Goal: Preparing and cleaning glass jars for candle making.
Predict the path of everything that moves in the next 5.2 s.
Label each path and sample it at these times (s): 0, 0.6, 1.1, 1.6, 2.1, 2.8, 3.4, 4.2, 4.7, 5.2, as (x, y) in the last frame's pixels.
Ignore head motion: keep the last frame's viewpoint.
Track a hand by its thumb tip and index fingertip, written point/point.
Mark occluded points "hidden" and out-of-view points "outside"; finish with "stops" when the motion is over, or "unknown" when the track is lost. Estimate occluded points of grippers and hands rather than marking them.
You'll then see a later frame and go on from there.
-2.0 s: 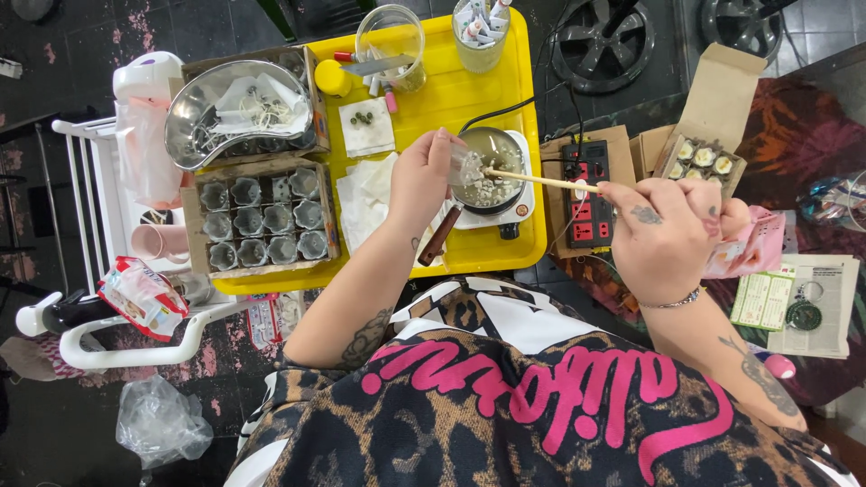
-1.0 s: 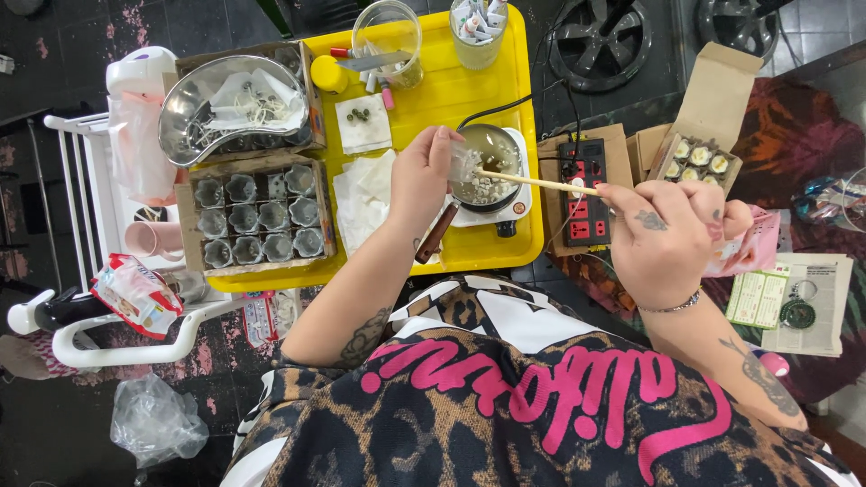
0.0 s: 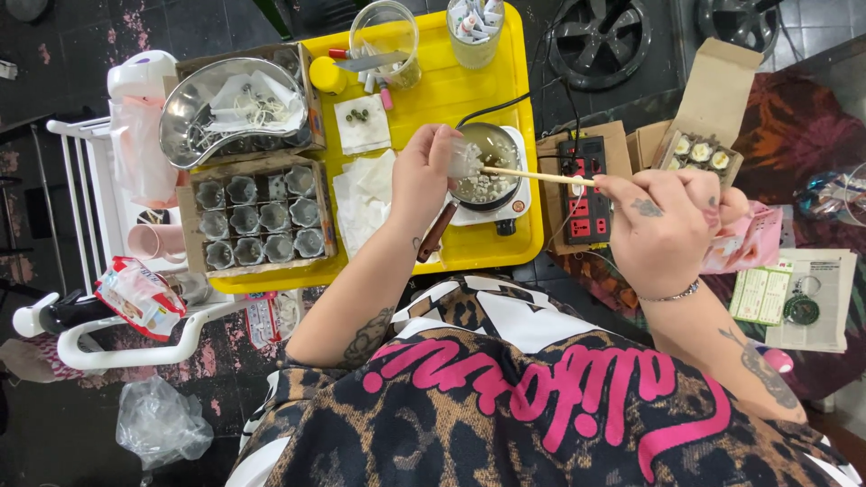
left hand: (445, 131)/(459, 140) (461, 137)/(458, 145) (462, 135)/(458, 144) (462, 139)/(459, 143) (445, 137)/(461, 134) (458, 148)/(465, 137) (466, 162)/(467, 149) (430, 137)/(450, 140) (439, 143)/(457, 144) (442, 145)/(458, 147)
right hand: (621, 194)/(602, 189) (630, 194)/(612, 187) (627, 194)/(613, 190) (633, 193)/(617, 186) (622, 194)/(607, 188) (633, 185)/(628, 185) (620, 190)/(617, 190) (636, 195)/(629, 193) (621, 194)/(613, 193) (624, 195)/(616, 194)

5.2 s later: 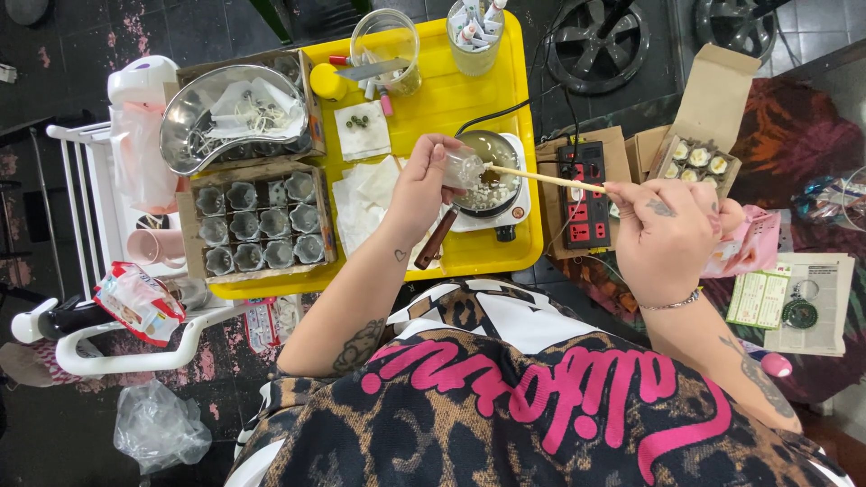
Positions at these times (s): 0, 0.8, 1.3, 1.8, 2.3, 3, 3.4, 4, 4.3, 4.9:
wooden stirring chopstick: (563, 181) (565, 178) (572, 164) (553, 167) (548, 157) (566, 158) (564, 161) (558, 151) (554, 155) (552, 166)
left hand: (440, 147)/(456, 149) (424, 142)/(440, 141) (422, 149)/(439, 149) stops
right hand: (622, 197)/(614, 196) (624, 194)/(612, 191) (635, 175)/(627, 168) (601, 169)/(590, 164) (604, 163)/(586, 156) (637, 162)/(633, 160) (636, 160)/(631, 165) (610, 153)/(597, 149) (592, 151)/(584, 154) (582, 169)/(566, 158)

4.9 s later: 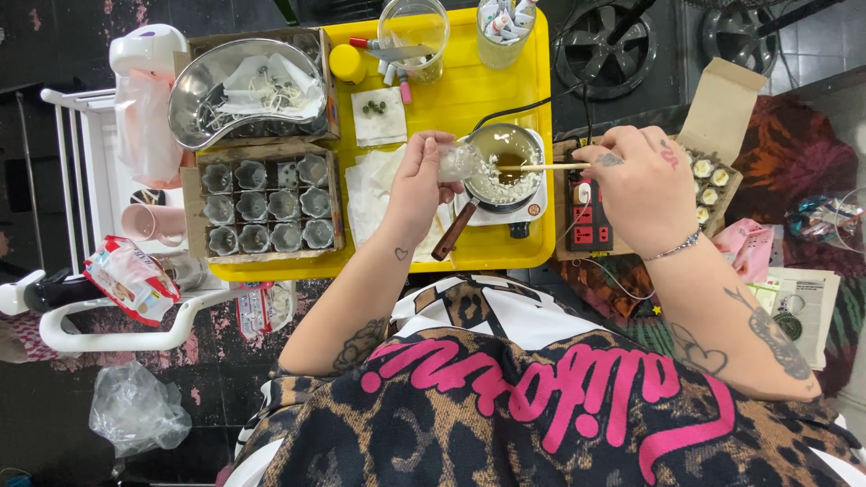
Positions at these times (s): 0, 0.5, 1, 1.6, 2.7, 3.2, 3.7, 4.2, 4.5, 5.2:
small clear glass jar: (459, 161) (458, 160) (452, 180) (488, 228) (526, 243) (538, 250) (545, 256) (536, 236) (538, 246) (545, 243)
wooden stirring chopstick: (571, 165) (573, 169) outside stops
crumpled white tissue: hidden hidden hidden (534, 244) (556, 239) (550, 242) (559, 242) (586, 231) (563, 252) (590, 246)
left hand: (432, 143)/(450, 143) (430, 142)/(450, 142) (429, 151)/(449, 160) (491, 229)/(488, 209) (528, 262)/(521, 232) (545, 272)/(538, 239) (556, 275)/(548, 245) (530, 242)/(531, 216) (540, 258)/(541, 229) (525, 230)/(544, 218)
right hand: (594, 170)/(580, 159) (595, 182)/(587, 158) (611, 265)/(626, 251) (547, 313)/(539, 292) (577, 233)/(564, 230) (561, 248)/(554, 230) (562, 245)/(563, 233) (601, 235)/(608, 219) (566, 256)/(562, 232) (603, 242)/(594, 212)

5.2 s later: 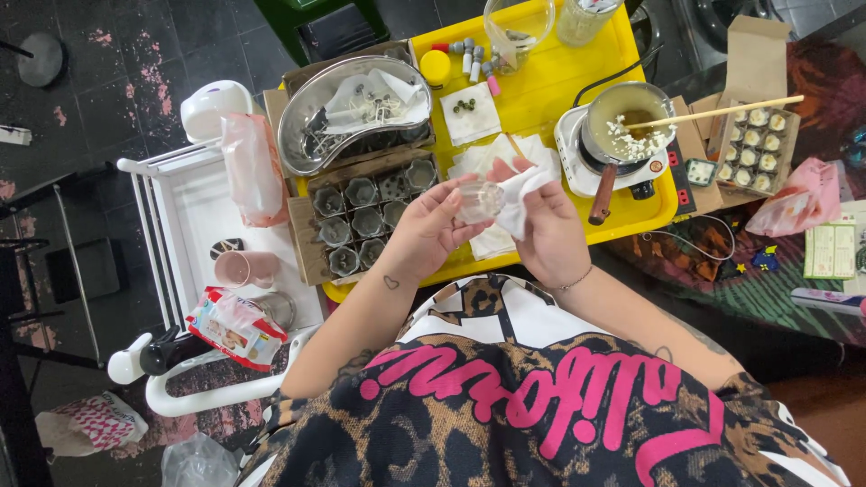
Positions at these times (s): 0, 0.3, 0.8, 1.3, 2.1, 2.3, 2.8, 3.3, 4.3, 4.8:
small clear glass jar: (479, 202) (476, 213) (491, 212) (481, 212) (492, 221) (502, 221) (479, 209) stops
crumpled white tissue: (521, 196) (501, 208) (507, 204) (504, 202) (501, 201) (507, 217) (516, 198) (505, 212) (516, 208) (503, 210)
left hand: (455, 192)/(474, 178) (459, 210)/(473, 190) (481, 227)/(486, 198) (475, 229)/(468, 199) (486, 245)/(491, 226) (486, 250)/(506, 236) (461, 216)/(469, 190) (464, 219)/(465, 192) (446, 211)/(457, 190) (466, 223)/(462, 199)
right hand: (530, 188)/(517, 162) (499, 208)/(488, 181) (516, 179)/(505, 167) (506, 202)/(491, 183) (500, 199)/(485, 185) (502, 194)/(491, 188) (530, 184)/(512, 160) (498, 217)/(488, 187) (517, 206)/(515, 197) (504, 216)/(493, 211)

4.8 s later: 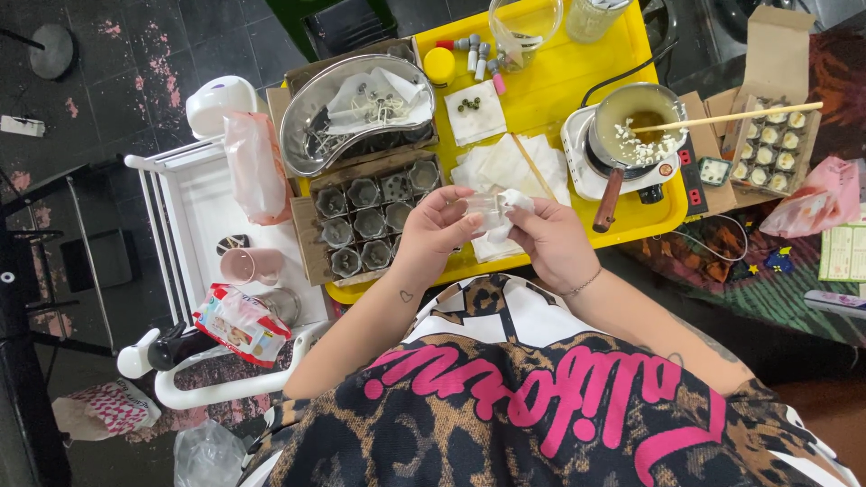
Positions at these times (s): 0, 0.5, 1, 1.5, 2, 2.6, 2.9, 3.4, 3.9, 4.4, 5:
small clear glass jar: (486, 210) (481, 220) (482, 213) (389, 192) (380, 185) (343, 190) stops
small clear glass jar: (363, 192) (363, 192) (363, 192) (363, 192) (363, 192) (363, 192) (363, 192) (347, 186) (341, 188) (395, 187) (426, 184)
crumpled white tissue: (513, 206) (500, 223) (513, 214) (503, 233) (500, 238) (487, 239) (480, 244) (477, 235) (480, 238) (488, 245) (494, 236)
left hand: (476, 219)/(472, 195) (477, 231)/(472, 205) (479, 217)/(470, 201) (400, 202)/(393, 177) (398, 202)/(381, 169) (341, 213)/(310, 198) (340, 210)/(310, 201) (341, 212)/(311, 205) (329, 206)/(301, 200) (352, 198)/(370, 181) (393, 184)/(416, 151)
right hand: (513, 212)/(503, 207) (509, 217)/(493, 213) (502, 227)/(507, 216) (498, 244)/(500, 233) (491, 253)/(501, 243) (481, 251)/(483, 238) (472, 256)/(474, 242) (471, 249)/(480, 243) (474, 252)/(480, 244) (480, 256)/(473, 234) (489, 250)/(485, 239)

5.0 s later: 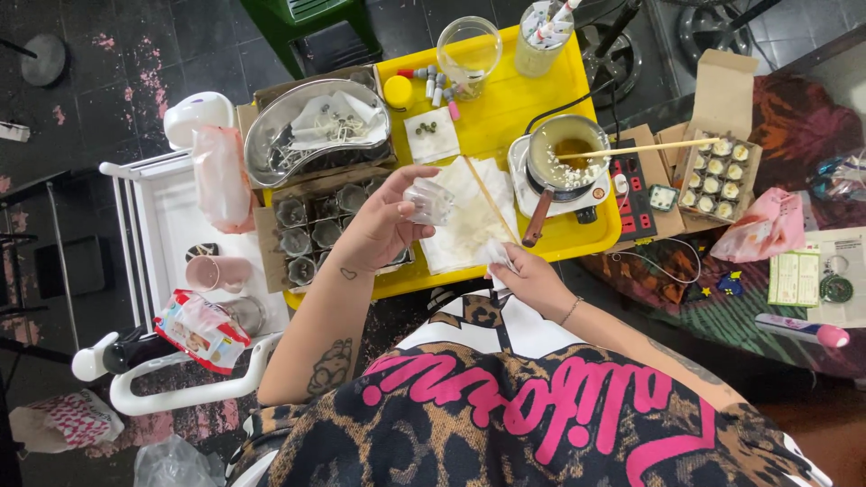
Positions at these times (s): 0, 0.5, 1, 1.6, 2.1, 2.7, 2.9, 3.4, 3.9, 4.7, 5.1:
small clear glass jar: (429, 203) (444, 185) (457, 170) (455, 171) (451, 168) (453, 173) (451, 171) (454, 177) stops
crumpled white tissue: (497, 256) (523, 269) (481, 231) (457, 213) (465, 213) (455, 202) (462, 201) (461, 204) (461, 205) (482, 222) (484, 233)
left hand: (413, 203)/(433, 173) (410, 183)/(418, 175) (430, 183)/(426, 156) (444, 181)/(423, 154) (430, 171)/(419, 156) (430, 164)/(423, 160) (426, 162)/(420, 160) (424, 155)/(429, 163) (426, 158)/(432, 164) (415, 161)/(421, 169) (414, 160)/(422, 167)
right hand: (492, 268)/(487, 258) (518, 279)/(512, 274) (487, 244)/(480, 167) (461, 226)/(464, 148) (468, 227)/(469, 149) (466, 221)/(456, 151) (472, 217)/(459, 148) (471, 219)/(457, 148) (469, 225)/(461, 154) (503, 233)/(483, 174) (497, 249)/(486, 184)

